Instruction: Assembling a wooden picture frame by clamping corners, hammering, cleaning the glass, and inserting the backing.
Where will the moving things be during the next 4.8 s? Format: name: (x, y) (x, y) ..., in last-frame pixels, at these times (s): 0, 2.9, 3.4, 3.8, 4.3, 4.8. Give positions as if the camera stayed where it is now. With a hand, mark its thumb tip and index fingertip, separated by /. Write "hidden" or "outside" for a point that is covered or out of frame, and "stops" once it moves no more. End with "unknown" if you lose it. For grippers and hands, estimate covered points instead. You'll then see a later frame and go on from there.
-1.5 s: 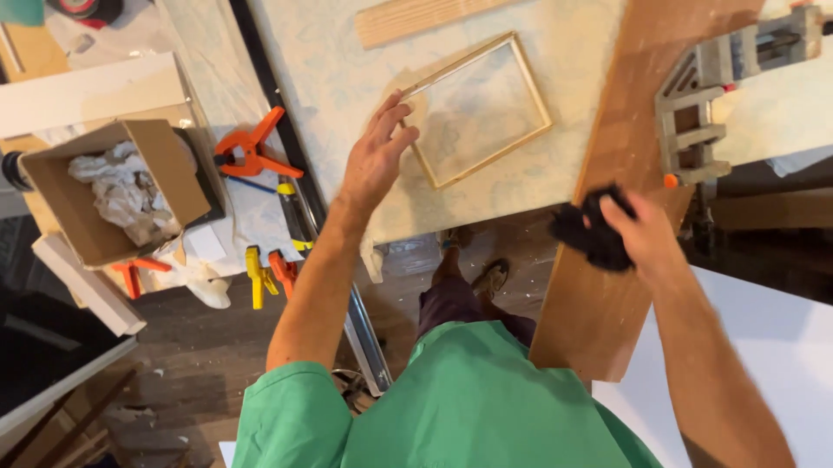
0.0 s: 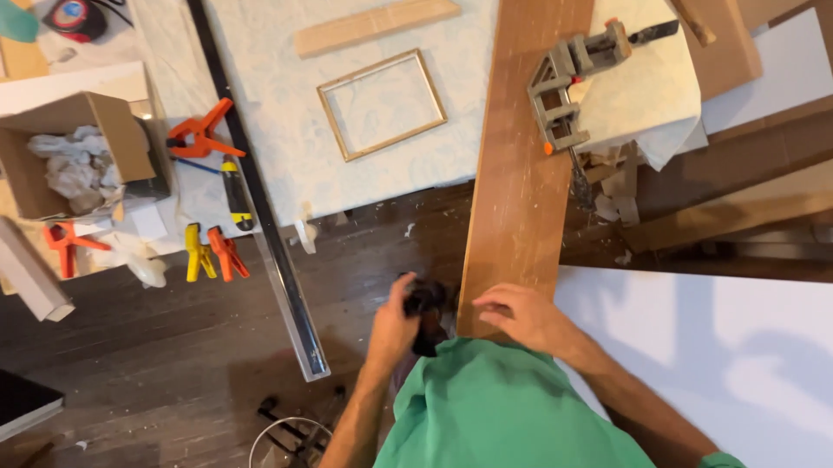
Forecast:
black cloth: (427, 309) hidden hidden hidden outside outside
right hand: (482, 318)/(479, 309) outside outside outside outside outside

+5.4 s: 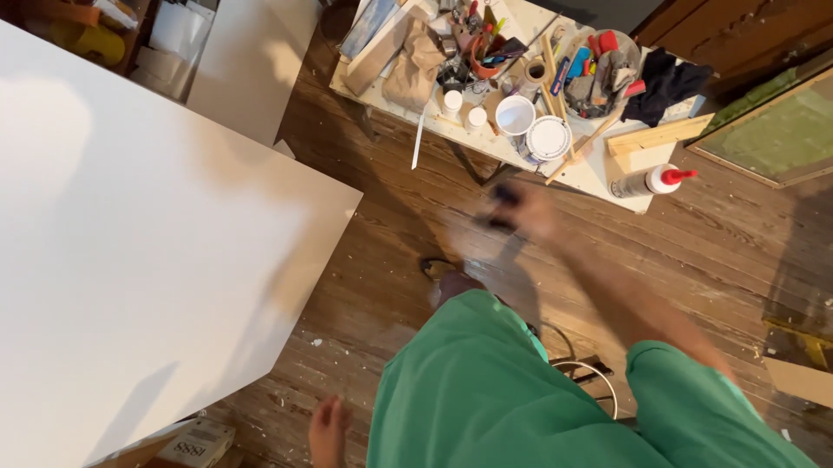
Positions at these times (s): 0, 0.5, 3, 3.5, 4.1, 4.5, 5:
black cloth: (501, 208) (595, 93) hidden hidden hidden hidden hidden
left hand: (339, 402)/(337, 399) (402, 441)/(400, 439) outside outside outside outside outside
right hand: (485, 214)/(493, 195) (505, 246)/(500, 241) outside outside outside outside outside

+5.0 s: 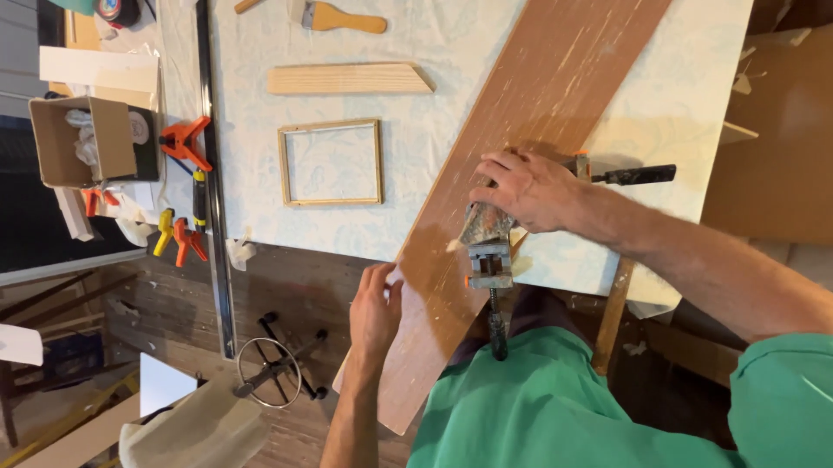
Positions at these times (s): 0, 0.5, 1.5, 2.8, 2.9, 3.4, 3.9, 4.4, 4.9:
triangular wooden block: (479, 224) (476, 213) (490, 193) (488, 172) (485, 169) (486, 169) (484, 171) stops
mitred pine strip: (350, 78) (350, 78) (468, 244) (501, 223) (499, 221) (505, 227) stops
metal corner clamp: (497, 241) (508, 213) (531, 191) (526, 222) (521, 218) stops
left hand: (402, 283)/(396, 266) (392, 132)/(398, 95) (492, 239)/(520, 227) (487, 256)/(519, 241) (487, 253)/(517, 243) (510, 248)/(506, 238) (509, 243)/(504, 239) (497, 248)/(507, 240) (486, 249)/(504, 238)
right hand: (516, 208)/(480, 196) (503, 227)/(477, 191) (554, 298)/(582, 251) (531, 316)/(508, 342) (531, 312)/(507, 319) (512, 326)/(514, 316) (510, 320)/(498, 333) (503, 321)/(500, 335) (504, 314)/(493, 342)

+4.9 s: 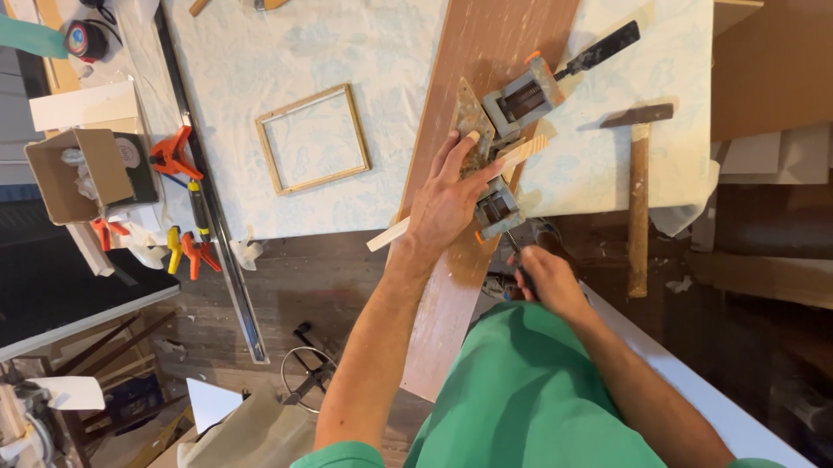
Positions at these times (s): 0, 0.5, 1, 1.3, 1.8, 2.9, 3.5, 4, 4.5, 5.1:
triangular wooden block: (471, 117) (474, 121) (474, 119) (474, 123) (469, 121) (464, 128) (458, 148) hidden hidden outside
mitred pine strip: (501, 162) (504, 165) (504, 164) (483, 182) (487, 178) (494, 169) (452, 204) hidden hidden outside
metal corner clamp: (509, 143) (511, 147) (512, 145) (512, 146) (508, 146) (504, 147) (488, 162) hidden hidden outside
left hand: (484, 183)/(500, 166) (488, 185)/(501, 168) (492, 178)/(499, 166) (494, 158)/(459, 135) (483, 159)/(481, 115) (502, 169)/(474, 117) (457, 212)/(419, 171) (430, 467)/(410, 463) outside outside
right hand: (519, 251)/(514, 282) (529, 247)/(510, 268) (517, 263)/(513, 256) (515, 259)/(512, 284) (532, 251)/(514, 265) (524, 256)/(511, 268) (505, 253)/(508, 250) unknown

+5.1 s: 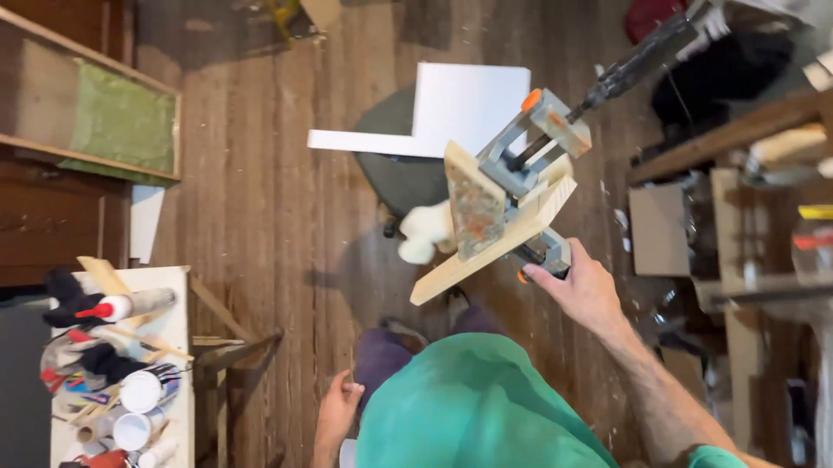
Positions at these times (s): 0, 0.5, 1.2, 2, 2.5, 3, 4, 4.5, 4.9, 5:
triangular wooden block: (474, 202) (219, 162) outside outside outside outside hidden hidden hidden hidden
mitred pine strip: (495, 244) (280, 161) outside outside outside outside hidden hidden hidden hidden
metal corner clamp: (527, 175) (249, 130) outside outside outside outside outside outside outside outside
left hand: (360, 385)/(348, 371) (263, 213)/(254, 167) outside outside outside outside unknown
right hand: (528, 269)/(554, 262) (291, 182)/(331, 152) (211, 3)/outside outside outside outside outside outside outside outside

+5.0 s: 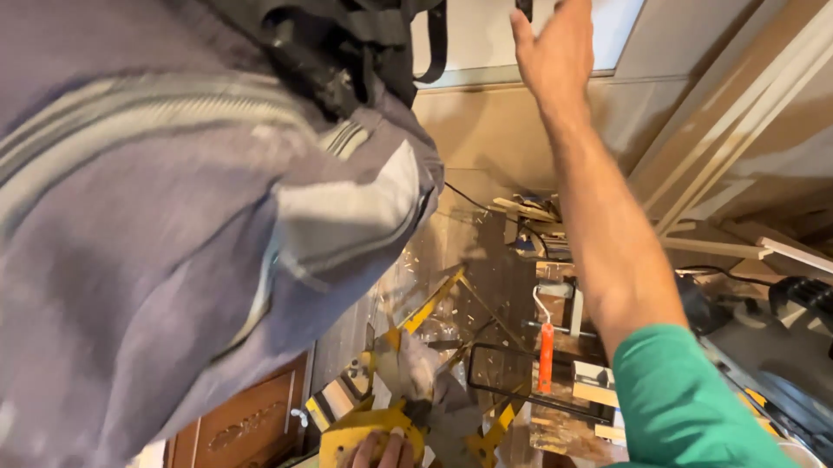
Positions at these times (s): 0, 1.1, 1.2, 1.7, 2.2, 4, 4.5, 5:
left hand: (414, 448)/(407, 444) outside outside outside outside unknown
right hand: (518, 13)/(561, 2) (367, 421)/(381, 405) (355, 446)/(368, 431) outside outside outside outside outside

